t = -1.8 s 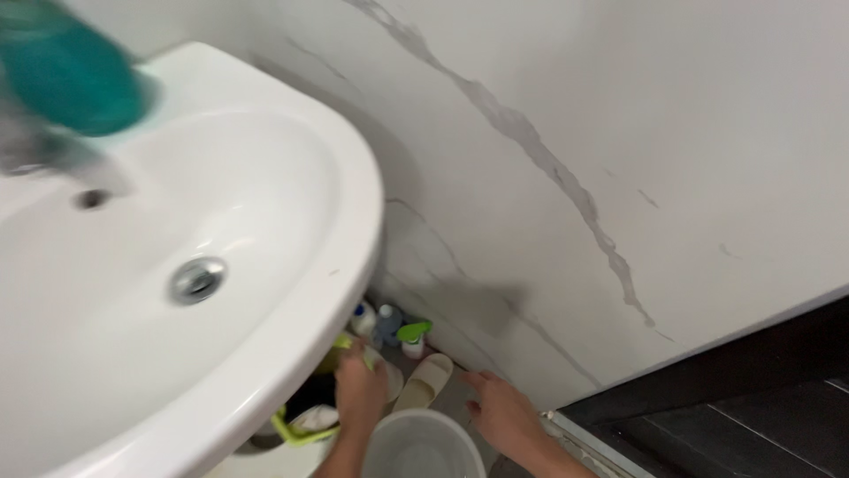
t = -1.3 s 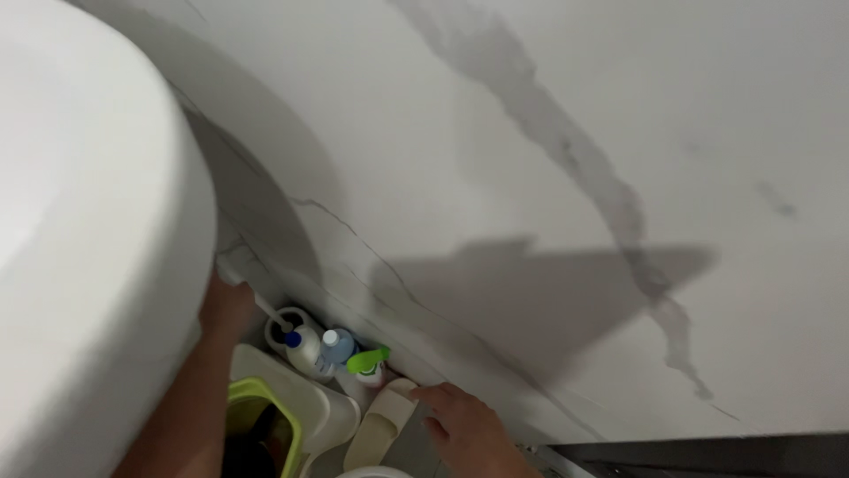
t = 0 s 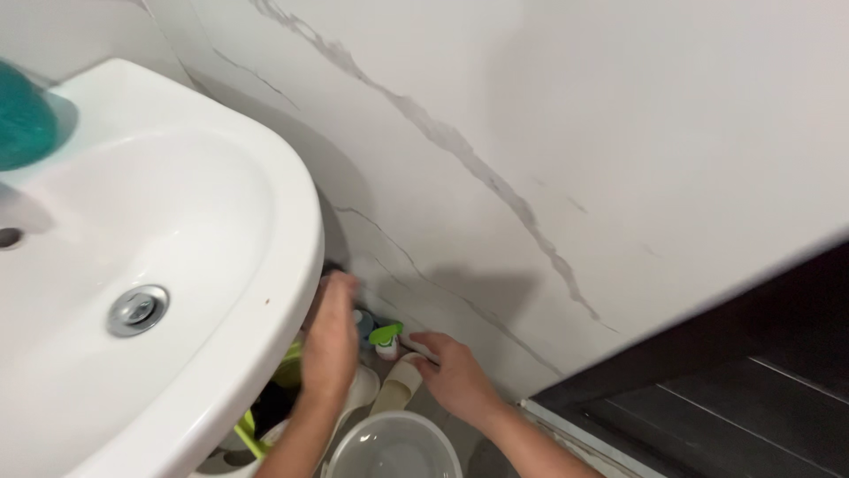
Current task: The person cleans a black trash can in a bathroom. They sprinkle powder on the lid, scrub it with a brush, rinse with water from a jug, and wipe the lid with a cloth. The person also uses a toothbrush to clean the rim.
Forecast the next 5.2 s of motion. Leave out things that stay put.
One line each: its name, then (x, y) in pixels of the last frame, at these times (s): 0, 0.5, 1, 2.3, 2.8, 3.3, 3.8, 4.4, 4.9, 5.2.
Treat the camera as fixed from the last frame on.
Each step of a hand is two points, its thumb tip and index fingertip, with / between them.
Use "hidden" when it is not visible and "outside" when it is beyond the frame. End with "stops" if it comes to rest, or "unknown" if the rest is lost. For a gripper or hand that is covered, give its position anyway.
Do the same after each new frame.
white-handled toilet brush with dark head: (414, 347) (498, 421) outside hidden outside outside outside outside outside outside
left hand: (345, 305)/(349, 279) outside outside unknown
right hand: (416, 358)/(413, 334) (522, 413)/(502, 424) outside unknown

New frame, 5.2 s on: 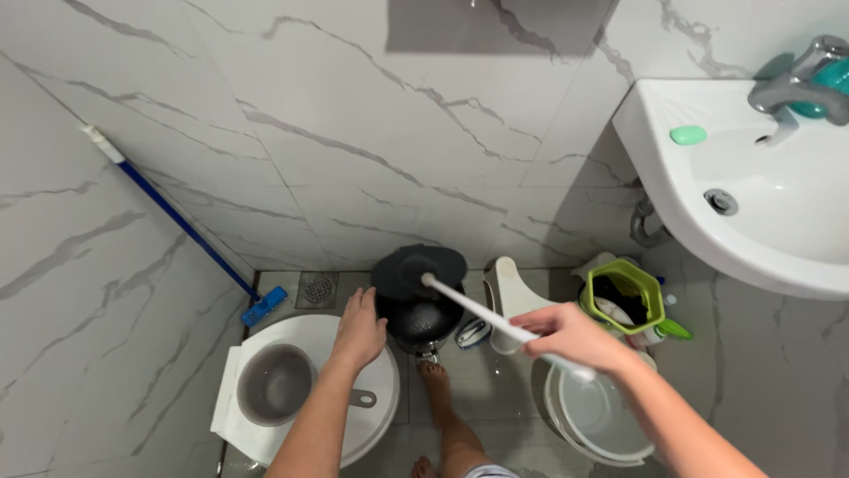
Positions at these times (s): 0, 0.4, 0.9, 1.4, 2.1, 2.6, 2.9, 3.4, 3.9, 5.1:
white-handled toilet brush with dark head: (488, 316) (565, 334) (437, 325) (442, 311) (428, 327) (432, 323) (429, 304) (451, 313) (442, 310) (423, 321)
left hand: (383, 320)/(369, 287) (380, 317)/(370, 287) (384, 311)/(374, 287) (381, 306)/(372, 284) (390, 320)/(380, 296) (388, 329)/(384, 308) (384, 309)/(380, 302) (427, 300)/(409, 276) (406, 286)/(396, 270) (395, 281)/(388, 272)
right hand: (532, 352)/(513, 323) (610, 367)/(591, 341) (444, 337)/(448, 331) (456, 325)/(459, 325) (448, 326)/(449, 328) (448, 322)/(450, 322) (446, 315)/(448, 316) (463, 324)/(464, 325) (457, 315)/(461, 317) (441, 322)/(443, 324)

